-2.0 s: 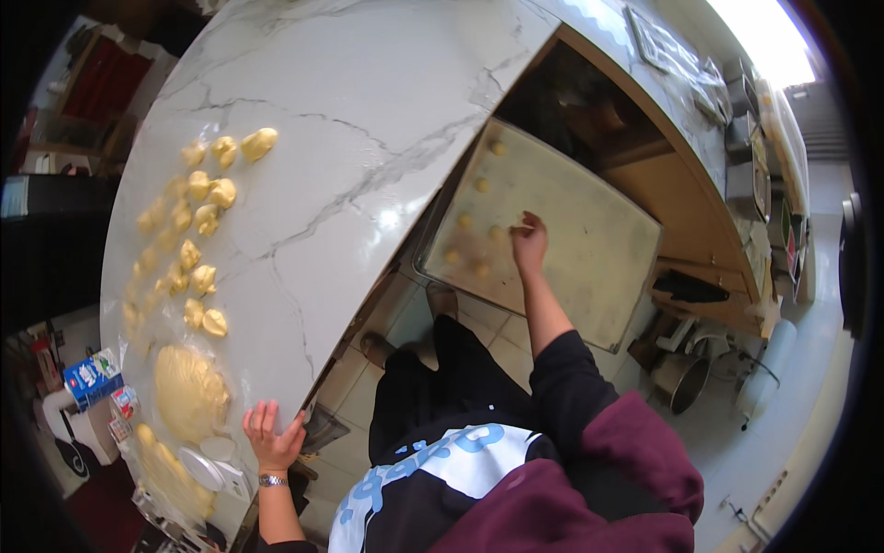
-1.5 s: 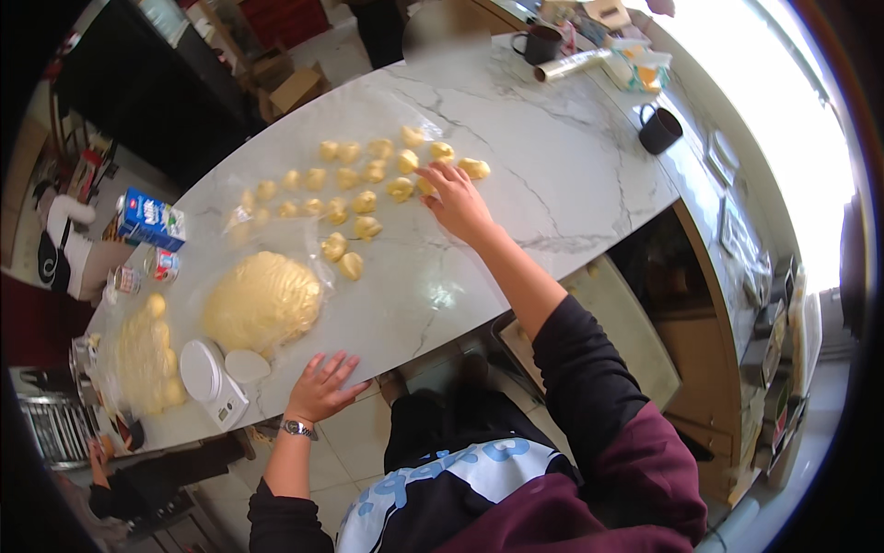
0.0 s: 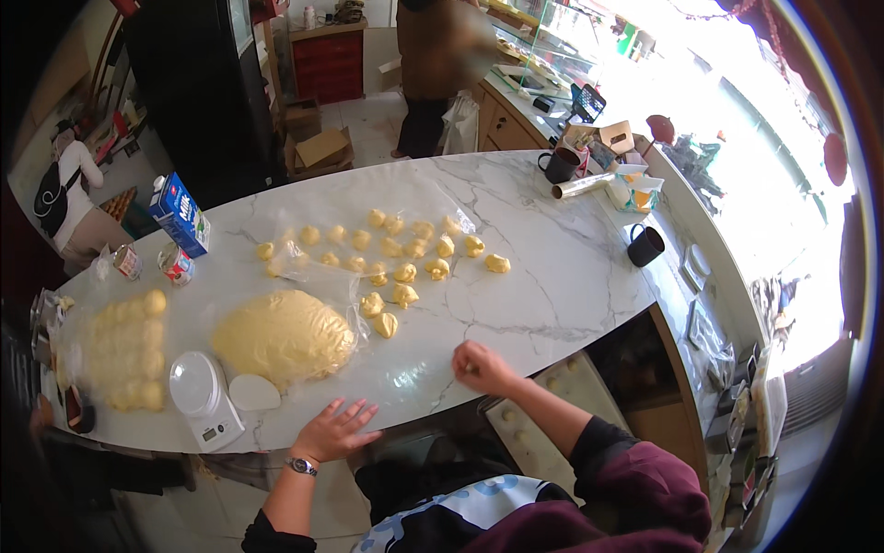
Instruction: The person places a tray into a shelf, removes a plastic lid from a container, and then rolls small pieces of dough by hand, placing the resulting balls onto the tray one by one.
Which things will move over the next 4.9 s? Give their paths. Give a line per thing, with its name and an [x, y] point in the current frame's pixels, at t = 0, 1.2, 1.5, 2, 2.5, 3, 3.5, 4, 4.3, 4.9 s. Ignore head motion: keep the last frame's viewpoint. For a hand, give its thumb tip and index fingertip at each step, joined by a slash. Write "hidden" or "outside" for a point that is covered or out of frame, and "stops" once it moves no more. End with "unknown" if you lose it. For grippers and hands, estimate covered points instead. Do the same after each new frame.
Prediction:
small yellow dough ball: [541, 421] [541, 421] [541, 421] [541, 421] [541, 421] [541, 421] [541, 421] [517, 355] [463, 345] [472, 353]
small yellow dough ball: [468, 365] [472, 330] [454, 346] [472, 357] [460, 352] [552, 420] [563, 400] stops
left hand: [365, 435]/[376, 428] [364, 433]/[378, 429] [363, 434]/[376, 430] [364, 436]/[376, 431] [356, 436]/[370, 429] [328, 440]/[345, 435] [316, 440]/[335, 438] [339, 442]/[353, 436] [357, 437]/[368, 433] [363, 437]/[376, 432]
right hand: [452, 366]/[459, 360] [459, 326]/[462, 322] [451, 356]/[451, 334] [458, 354]/[463, 346] [453, 367]/[457, 335] [541, 426]/[545, 419] [540, 415]/[550, 407] [509, 368]/[521, 350] [460, 325]/[462, 308] [460, 352]/[462, 343]

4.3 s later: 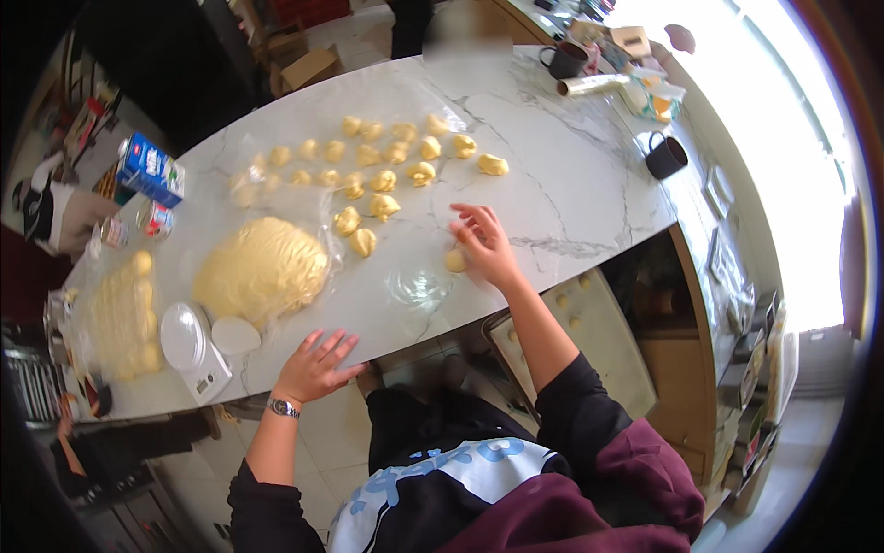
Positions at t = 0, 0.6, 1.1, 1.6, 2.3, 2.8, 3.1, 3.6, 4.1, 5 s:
small yellow dough ball: [456, 260] [468, 269] [467, 228] [432, 250] [527, 361] [549, 338] stops
small yellow dough ball: [492, 165] [492, 165] [492, 165] [492, 165] [492, 165] [492, 165] [492, 165] [477, 176] [442, 297] [464, 239]
left hand: [349, 369]/[359, 364] [355, 369]/[367, 363] [358, 367]/[370, 362] [353, 368]/[363, 363] [326, 375]/[343, 367] [316, 376]/[335, 369] [327, 377]/[342, 369] [343, 374]/[357, 365] stops
right hand: [452, 237]/[453, 218] [455, 267]/[457, 257] [454, 238]/[456, 229] [432, 254]/[431, 241] [523, 359]/[518, 353] [546, 350]/[559, 341] [590, 286]/[595, 284] [479, 196]/[471, 182] [434, 285]/[437, 278] [448, 249]/[450, 244]

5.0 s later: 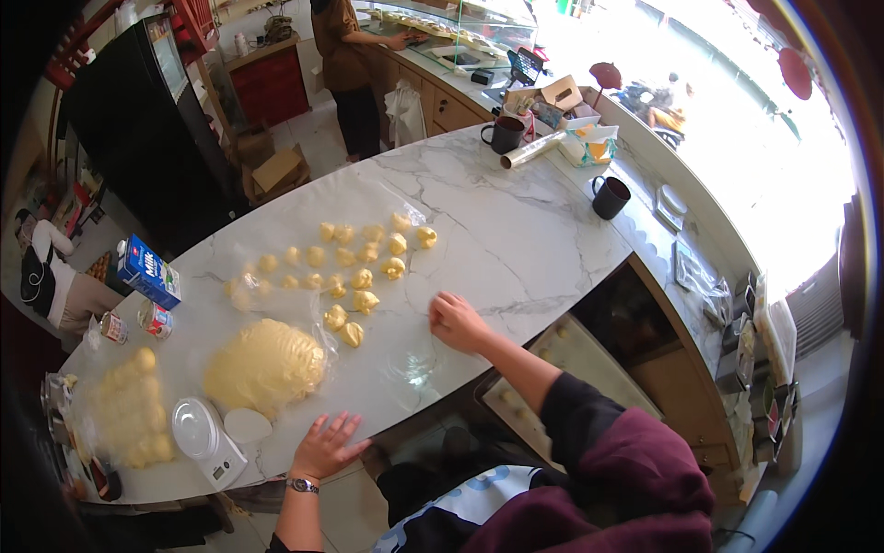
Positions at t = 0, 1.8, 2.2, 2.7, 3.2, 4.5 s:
small yellow dough ball: [441, 318] [429, 352] [435, 346] [502, 429] [573, 354] hidden
small yellow dough ball: [425, 236] [425, 236] [425, 236] [425, 236] [425, 236] [415, 318]
left hand: [355, 448]/[365, 439] [360, 447]/[367, 440] [360, 448]/[367, 441] [335, 455]/[349, 449] [310, 457]/[324, 453] [362, 446]/[372, 439]
right hand: [429, 329]/[430, 324] [422, 361]/[418, 350] [429, 354]/[425, 337] [508, 422]/[498, 416] [572, 358]/[580, 350] [403, 323]/[408, 311]

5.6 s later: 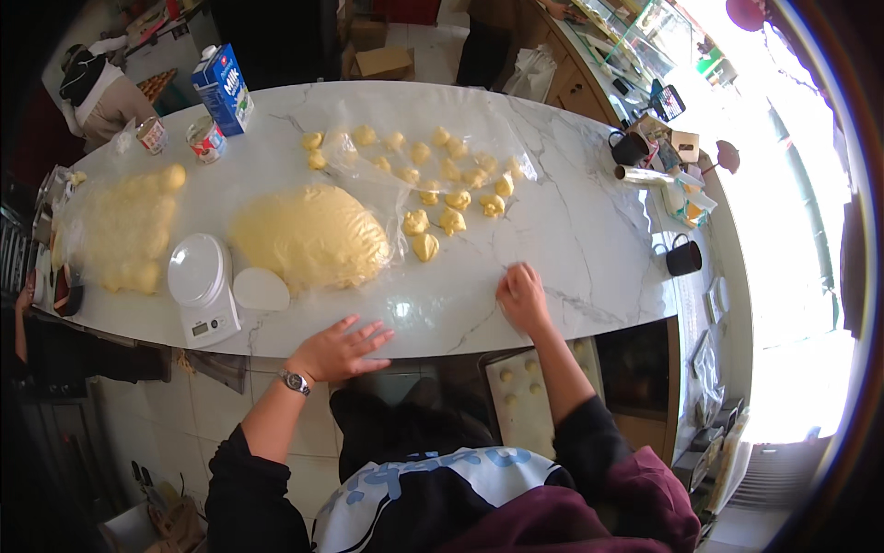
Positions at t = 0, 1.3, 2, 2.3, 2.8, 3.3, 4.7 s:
small yellow dough ball: [512, 290] [490, 291] [508, 299] [488, 302] [548, 401] [501, 424] hidden
small yellow dough ball: [425, 246] [425, 246] [425, 246] [425, 246] [425, 246] [425, 246] [476, 315]
left hand: [369, 359]/[384, 360] [368, 360]/[378, 357] [365, 361]/[379, 358] [359, 363]/[373, 360] [335, 357]/[359, 354] [324, 344]/[346, 346] [367, 361]/[377, 358]
right hand: [503, 285]/[513, 284] [492, 285]/[507, 260] [496, 298]/[502, 292] [477, 306]/[487, 287] [543, 401]/[547, 388] [494, 424]/[508, 420] [464, 310]/[468, 309]

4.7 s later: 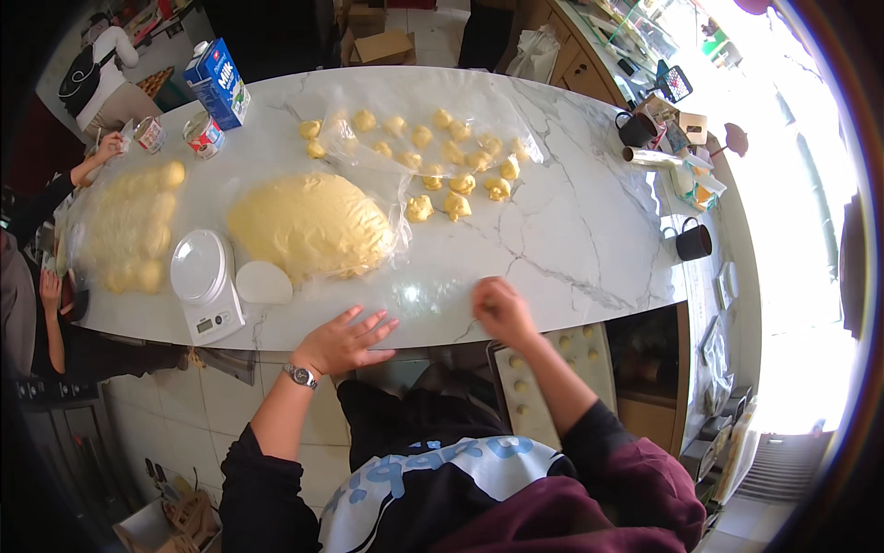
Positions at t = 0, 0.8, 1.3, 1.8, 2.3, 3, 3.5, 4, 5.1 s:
small yellow dough ball: [489, 303] [521, 296] [517, 251] [484, 284] [509, 286] [502, 245] [498, 323] [541, 401] hidden
small yellow dough ball: [456, 206] [456, 206] [456, 206] [456, 206] [456, 206] [456, 206] [456, 206] [456, 206] [481, 225]
left hand: [378, 349]/[388, 346] [381, 351]/[390, 346] [384, 347]/[395, 345] [378, 350]/[390, 347] [379, 350]/[391, 346] [384, 347]/[396, 342] [360, 348]/[376, 344] [336, 341]/[358, 340] [375, 351]/[389, 347]
right hand: [477, 297]/[481, 297] [505, 295]/[518, 292] [508, 248]/[516, 246] [477, 286]/[480, 281] [506, 301]/[516, 271] [497, 245]/[496, 235] [484, 337]/[497, 299] [536, 401]/[546, 399] [483, 240]/[482, 231]

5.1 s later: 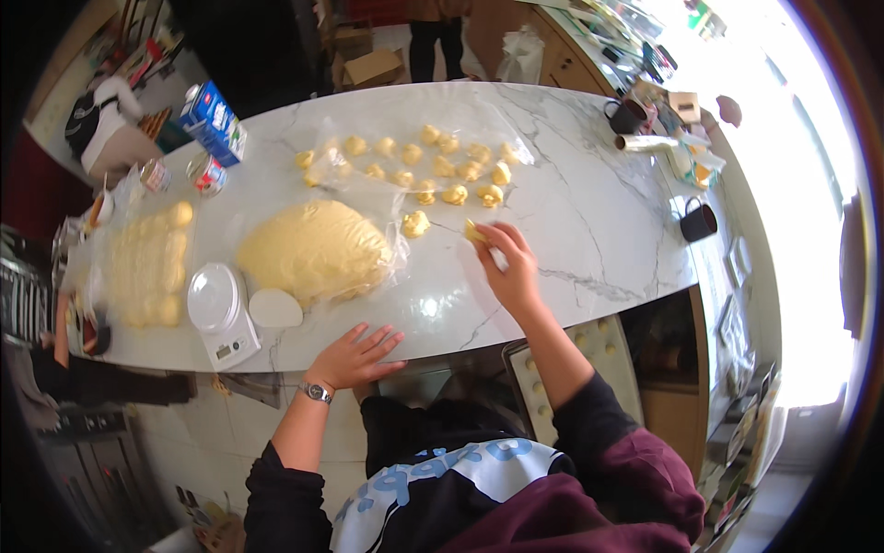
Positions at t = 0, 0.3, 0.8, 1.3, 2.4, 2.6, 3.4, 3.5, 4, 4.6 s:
small yellow dough ball: [474, 232] [461, 256] [465, 313] [519, 280] [503, 280] [498, 279] [517, 263] [491, 268] [513, 361] [584, 387]
left hand: [386, 364]/[400, 360] [395, 362]/[409, 357] [392, 360]/[405, 357] [395, 361]/[406, 357] [392, 363]/[403, 357] [388, 363]/[402, 358] [392, 363]/[405, 357] [392, 361]/[404, 357] [367, 362]/[382, 359] [334, 354]/[353, 355]
right hand: [478, 247]/[476, 238] [444, 268]/[453, 261] [457, 309]/[464, 302] [510, 274]/[515, 270] [504, 297]/[507, 265] [506, 276]/[515, 247] [505, 266]/[510, 257] [485, 271]/[489, 257] [505, 372]/[513, 340] [577, 389]/[589, 385]

